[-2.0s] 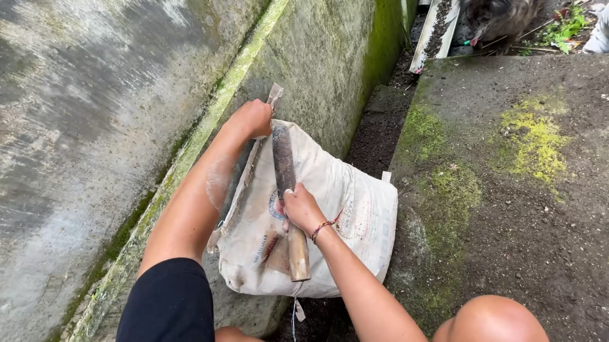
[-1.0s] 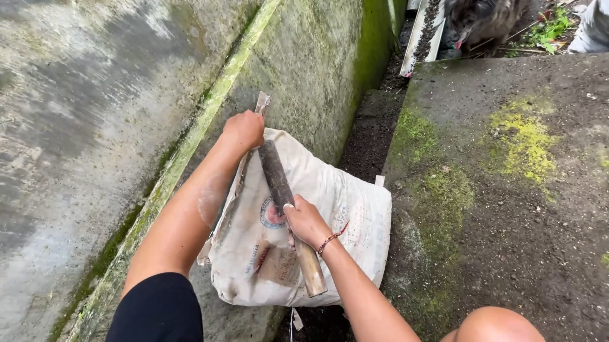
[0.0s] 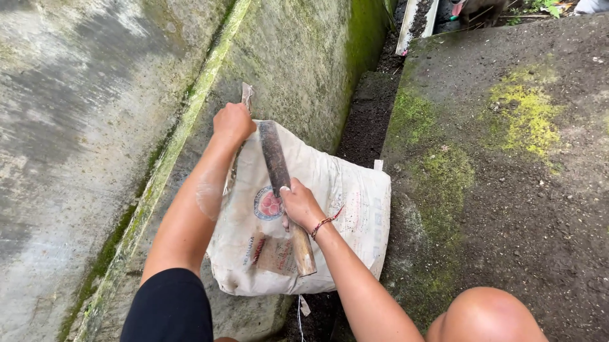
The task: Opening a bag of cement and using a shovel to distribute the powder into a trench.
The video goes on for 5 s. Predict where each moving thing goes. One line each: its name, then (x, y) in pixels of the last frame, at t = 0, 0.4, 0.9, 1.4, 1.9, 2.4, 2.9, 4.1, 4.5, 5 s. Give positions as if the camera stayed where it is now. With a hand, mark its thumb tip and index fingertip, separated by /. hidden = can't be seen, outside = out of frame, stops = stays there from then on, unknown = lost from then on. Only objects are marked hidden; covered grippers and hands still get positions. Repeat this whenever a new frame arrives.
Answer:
white cement bag: (300, 213) (298, 216) (301, 210) (301, 208) (300, 209) (300, 212) (301, 209) (295, 205) (290, 215) (278, 225)
wooden-handled machete: (286, 197) (280, 190) (268, 189) (270, 193) (275, 183) (275, 183) (263, 177) (326, 148) (348, 112) (469, 158)
left hand: (248, 122)/(242, 124) (245, 126)/(237, 126) (252, 127)/(241, 123) (244, 124)/(239, 123) (238, 123)/(233, 121) (242, 121)/(241, 121) (241, 117)/(242, 121) (219, 114)/(218, 110) (98, 181)/(103, 181) outside/(124, 339)
right hand: (281, 189)/(280, 196) (270, 186)/(267, 194) (259, 188)/(262, 195) (268, 188)/(268, 191) (267, 180)/(265, 187) (266, 182)/(267, 191) (257, 175)/(256, 185) (331, 147)/(329, 147) (367, 112)/(369, 117) (475, 160)/(482, 165)

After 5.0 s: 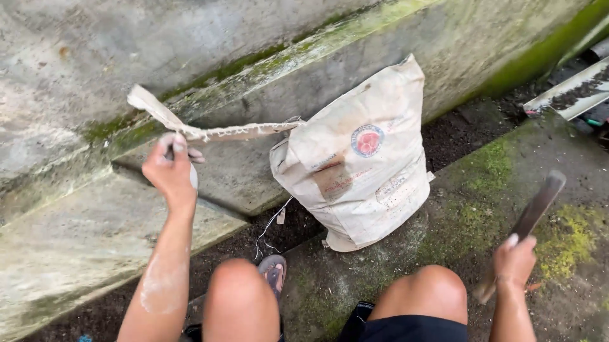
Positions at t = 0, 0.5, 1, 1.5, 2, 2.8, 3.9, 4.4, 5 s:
wooden-handled machete: (521, 236) (493, 245) (463, 256) stops
left hand: (180, 138)/(186, 138) (217, 192)/(227, 201) (326, 133)/(324, 114) (323, 123)/(322, 120) (321, 124)/(322, 121) (320, 121)/(323, 121) (289, 129)/(292, 136) (267, 154)/(270, 155) (253, 177)/(257, 169)

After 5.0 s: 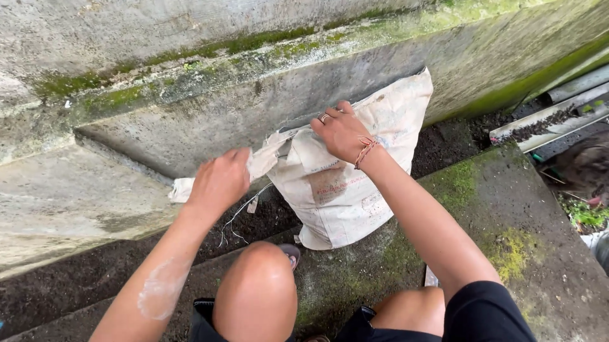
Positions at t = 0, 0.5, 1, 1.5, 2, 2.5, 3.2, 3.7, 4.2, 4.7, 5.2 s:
white cement bag: (344, 166) (344, 167) (346, 165) (344, 160) (343, 163) (341, 165) (343, 173) (345, 177) (347, 172) (355, 146) (364, 134)
left hand: (240, 170)/(244, 162) (267, 143)/(279, 134) (270, 137)/(272, 136) (253, 155)/(260, 148) (254, 160)/(269, 146) (316, 135)/(317, 132) (313, 113)/(315, 118) (302, 109)/(312, 114) (296, 123)/(307, 121) (279, 126)/(293, 119) (293, 145)/(299, 142)
right hand: (323, 130)/(322, 131) (319, 128)/(315, 126) (288, 133)/(293, 130) (295, 137)/(304, 139) (332, 123)/(329, 114) (342, 123)/(344, 125) (325, 138)/(322, 132) (352, 166)/(347, 161) (347, 157)/(347, 150) (311, 129)/(314, 138) (312, 152)/(316, 158)

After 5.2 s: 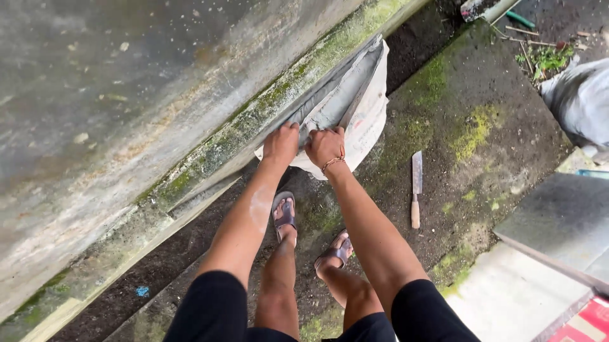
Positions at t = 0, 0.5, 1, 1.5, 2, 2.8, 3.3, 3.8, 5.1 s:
white cement bag: (343, 112) (347, 109) (346, 109) (343, 115) (341, 121) (351, 115) (351, 118) (349, 136) (347, 137)
wooden-handled machete: (417, 188) (417, 188) (417, 188) (417, 188) (417, 188) (423, 186) (312, 224) (284, 186) (287, 173)
left hand: (291, 139)/(294, 133) (296, 140)/(297, 133) (289, 149)/(290, 136) (286, 152)/(279, 142) (270, 153)/(264, 140) (297, 150)/(302, 139) (306, 145)/(313, 135) (322, 121)/(325, 133) (321, 130)/(327, 139)
right hand: (308, 143)/(312, 143) (311, 151)/(315, 150) (310, 148)/(316, 151) (337, 165)/(339, 156) (409, 241)/(424, 241) (407, 220)/(412, 223) (284, 272)/(293, 263) (252, 210)/(257, 216) (251, 196)/(249, 205)

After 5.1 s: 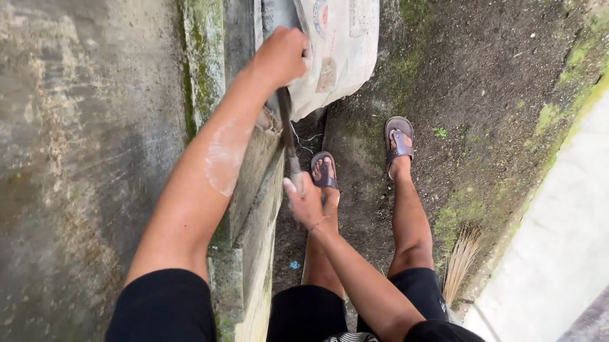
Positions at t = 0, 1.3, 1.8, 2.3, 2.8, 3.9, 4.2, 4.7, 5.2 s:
white cement bag: (322, 49) (308, 27) (305, 19) (300, 28) (313, 41) (304, 5) (308, 19) stops
wooden-handled machete: (290, 147) (513, 122) (490, 61) outside outside outside outside outside outside
left hand: (289, 68)/(302, 73) (295, 122)/(304, 120) (293, 31)/(278, 32) outside outside outside (373, 27)/(361, 31) (384, 116)/(378, 118) (273, 79)/(277, 100)
right hand: (287, 181)/(293, 189) (513, 176)/(521, 180) (499, 124)/(515, 131) (561, 6)/(583, 18) outside outside outside outside outside

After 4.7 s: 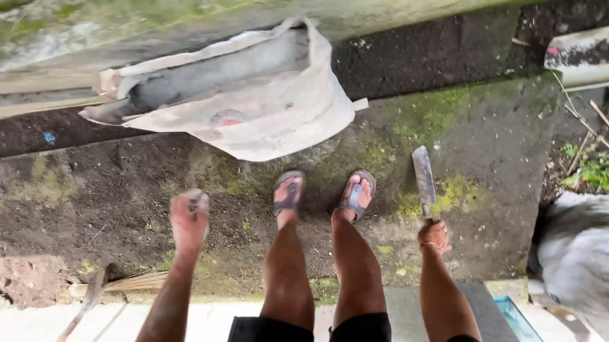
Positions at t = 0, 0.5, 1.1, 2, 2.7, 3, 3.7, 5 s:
white cement bag: (243, 97) (243, 97) (220, 91) (212, 90) (192, 91) (213, 93) (220, 93) (239, 98)
wooden-handled machete: (425, 190) (358, 180) stops
left hand: (199, 194)/(197, 188) (146, 83)/(129, 93) (145, 119)/(155, 124) (162, 127)/(174, 132) (95, 114)/(103, 112) (97, 119)/(102, 114) (114, 108)/(127, 112) (195, 138)/(197, 150)
right hand: (427, 224)/(437, 226) (335, 154)/(335, 146) (176, 89)/(167, 86) (157, 106)/(157, 99) (189, 127)/(174, 96) (231, 143)/(221, 138) (208, 145)/(202, 145) (283, 122)/(276, 125)

